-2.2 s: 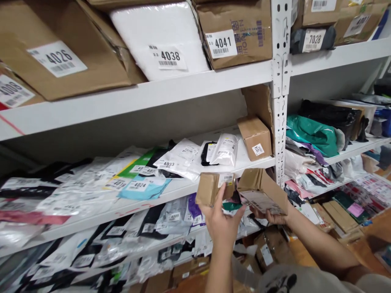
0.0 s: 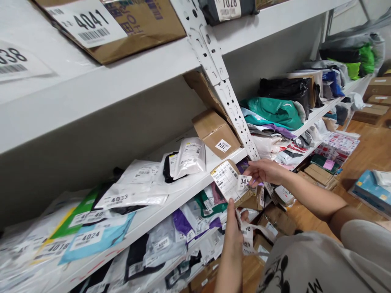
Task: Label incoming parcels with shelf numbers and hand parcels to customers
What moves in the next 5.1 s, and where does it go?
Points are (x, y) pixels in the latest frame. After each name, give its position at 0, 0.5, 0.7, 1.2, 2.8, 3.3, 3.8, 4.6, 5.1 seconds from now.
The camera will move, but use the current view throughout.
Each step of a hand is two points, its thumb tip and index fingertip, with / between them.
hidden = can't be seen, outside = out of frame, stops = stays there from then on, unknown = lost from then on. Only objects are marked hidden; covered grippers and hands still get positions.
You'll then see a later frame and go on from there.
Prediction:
strip of number stickers: (247, 236) (247, 234) (245, 234) (246, 236) hidden hidden outside outside hidden
left hand: (231, 197)/(239, 205) (231, 187)/(241, 198) (235, 185)/(239, 198) (234, 187)/(237, 196) unknown
right hand: (243, 163)/(244, 177) (244, 207)/(246, 208) (239, 197)/(240, 198) (235, 199)/(232, 168) unknown

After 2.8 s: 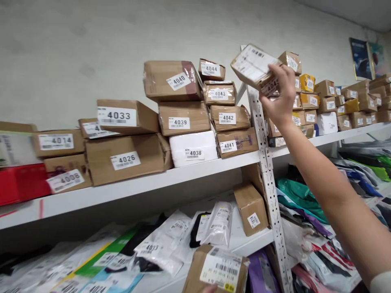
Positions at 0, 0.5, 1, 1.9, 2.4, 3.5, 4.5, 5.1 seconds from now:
cardboard box with large white shipping label (4045): hidden (178, 27) (165, 48) (170, 48) (170, 48) hidden hidden hidden
flat cardboard box with yellow-marked label (4046): hidden hidden (150, 250) (221, 136) (244, 88) (245, 95) hidden hidden
strip of number stickers: hidden hidden outside (162, 264) hidden outside outside outside
number sticker 4045: hidden (198, 30) (169, 40) (172, 42) (172, 42) hidden hidden hidden
number sticker 4047: hidden hidden hidden hidden hidden (244, 264) (258, 273) outside
number sticker 4048: hidden hidden hidden hidden hidden (244, 288) hidden outside

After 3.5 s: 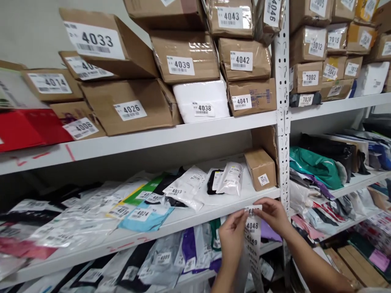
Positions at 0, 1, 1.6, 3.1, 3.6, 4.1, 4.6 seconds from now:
strip of number stickers: (253, 234) (270, 238) (224, 244) (204, 217) (203, 217) (195, 219) (199, 226)
number sticker 4047: (253, 211) (263, 216) (216, 225) (204, 206) (201, 204) (198, 198) (201, 200)
number sticker 4048: (252, 226) hidden (219, 234) (203, 216) (202, 213) (197, 208) (207, 205)
number sticker 4049: (252, 241) hidden (224, 244) (203, 225) (204, 224) (196, 220) (200, 217)
left hand: (249, 212)/(246, 210) (179, 208)/(177, 194) (204, 197)/(202, 191) (200, 192)/(211, 187) (198, 192)/(198, 202) (203, 192)/(202, 197) (200, 197)/(200, 199)
right hand: (252, 211)/(252, 206) (264, 211)/(264, 213) (218, 216)/(221, 217) (207, 206)/(207, 204) (203, 201)/(204, 203) (201, 194)/(203, 198) (199, 201)/(204, 204)

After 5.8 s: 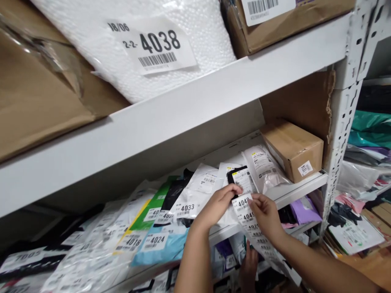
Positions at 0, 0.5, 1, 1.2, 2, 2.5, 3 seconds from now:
strip of number stickers: (252, 225) (254, 230) (257, 233) (262, 242) (285, 226) (278, 217) (284, 221)
number sticker 4049: (246, 217) (248, 211) (247, 205) (249, 208) (273, 196) (265, 192) (264, 180)
left hand: (236, 193)/(242, 198) (243, 194)/(239, 200) (243, 193)/(241, 199) (243, 195)/(243, 198) (274, 206)/(276, 212) (265, 201)/(266, 199) (272, 203)/(274, 213)
right hand: (247, 201)/(246, 203) (248, 196)/(251, 206) (246, 200)/(257, 209) (247, 210)/(261, 215) (280, 202)/(279, 194) (270, 188)/(271, 193) (266, 181)/(263, 186)

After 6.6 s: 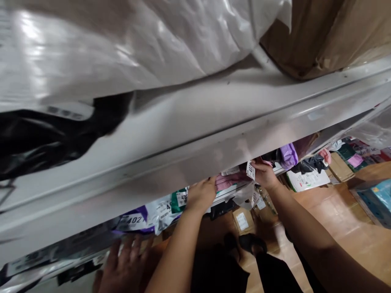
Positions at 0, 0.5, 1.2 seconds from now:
strip of number stickers: (250, 181) (236, 185) (217, 191)
left hand: (211, 185)/(218, 169) (213, 183)/(217, 174) (212, 177)/(213, 178)

